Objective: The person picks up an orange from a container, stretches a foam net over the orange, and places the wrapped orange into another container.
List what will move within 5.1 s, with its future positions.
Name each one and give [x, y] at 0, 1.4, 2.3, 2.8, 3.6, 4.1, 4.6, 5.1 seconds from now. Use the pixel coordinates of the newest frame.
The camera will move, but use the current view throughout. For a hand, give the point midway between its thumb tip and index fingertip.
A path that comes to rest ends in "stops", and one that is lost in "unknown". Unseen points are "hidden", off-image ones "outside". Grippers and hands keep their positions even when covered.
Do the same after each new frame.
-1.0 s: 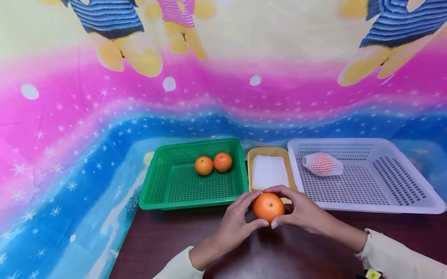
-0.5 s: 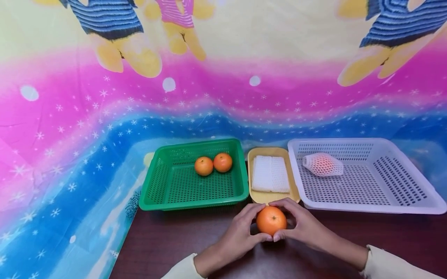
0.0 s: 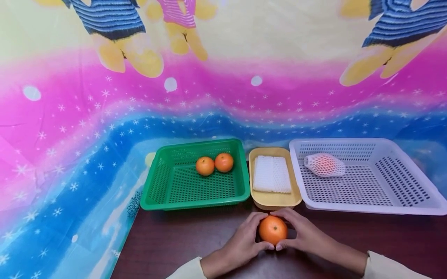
white foam net: [263, 173] [263, 173] [263, 173] [261, 172] [261, 167] [262, 161] [266, 169] [267, 181]
left hand: [275, 232] [275, 233] [274, 234] [274, 234] [274, 233] [274, 233] [273, 221] [258, 197]
right hand: [276, 232] [274, 236] [265, 174] [266, 168] [265, 166] [266, 156] [269, 165] [271, 178]

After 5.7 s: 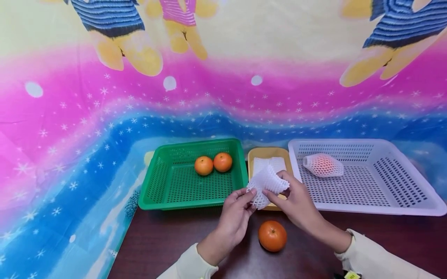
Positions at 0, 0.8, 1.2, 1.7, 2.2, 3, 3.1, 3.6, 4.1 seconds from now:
white foam net: [267, 186] [264, 193] [256, 205] [257, 195] [269, 187] [270, 215] [271, 217] [274, 233] [274, 234]
left hand: [255, 190] [255, 186] [258, 192] [247, 185] [256, 188] [248, 197] [252, 202] [256, 220] [258, 223]
right hand: [269, 188] [269, 190] [264, 190] [272, 192] [291, 174] [290, 206] [291, 208] [291, 218] [286, 220]

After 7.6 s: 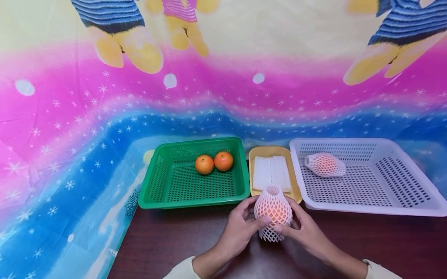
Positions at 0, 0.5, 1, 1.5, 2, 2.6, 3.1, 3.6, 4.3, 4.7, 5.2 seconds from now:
orange: [273, 211] [293, 187] [322, 170] [331, 180] [328, 186] [326, 184] [326, 184] [326, 185] [334, 186] stops
white foam net: [272, 213] [293, 187] [319, 169] [329, 180] [325, 186] [324, 184] [325, 184] [325, 185] [334, 186] stops
left hand: [270, 205] [280, 199] [317, 208] [322, 204] [321, 204] [323, 204] [323, 203] [323, 204] [311, 205] [230, 197] [173, 203]
right hand: [278, 210] [297, 189] [325, 172] [335, 182] [334, 188] [332, 186] [333, 185] [332, 184] [317, 168] [253, 166] [222, 157]

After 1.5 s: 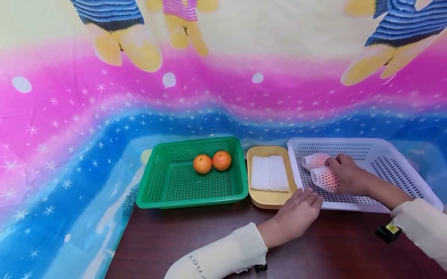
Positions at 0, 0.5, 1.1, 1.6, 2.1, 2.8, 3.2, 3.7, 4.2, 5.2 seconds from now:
left hand: [320, 203] [319, 203] [320, 202] [320, 202] [320, 203] [309, 204] [229, 196] [172, 203] stops
right hand: [332, 180] [331, 186] [329, 185] [330, 184] [329, 183] [315, 168] [251, 165] [220, 157] [219, 158] unknown

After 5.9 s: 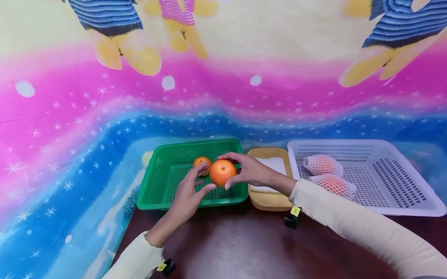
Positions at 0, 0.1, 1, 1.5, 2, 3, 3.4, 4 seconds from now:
orange: [223, 173] [225, 173] [253, 185] [265, 198] [272, 219] [275, 233] stops
left hand: [214, 174] [221, 173] [253, 185] [266, 197] [274, 218] [277, 233] stops
right hand: [223, 172] [224, 173] [256, 184] [268, 198] [276, 218] [278, 234] stops

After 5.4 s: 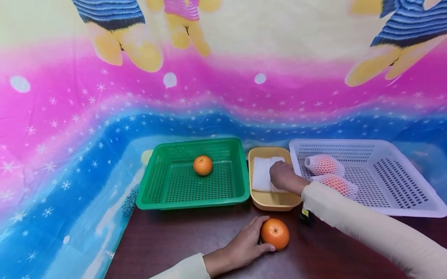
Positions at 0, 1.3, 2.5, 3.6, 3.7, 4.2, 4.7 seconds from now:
white foam net: [279, 174] [277, 164] [273, 172] [279, 189] [275, 194] [269, 201] [271, 185]
left hand: [276, 233] [276, 233] [268, 206] [265, 192] [267, 193] [267, 199] [252, 183]
right hand: [280, 176] [281, 156] [277, 166] unknown

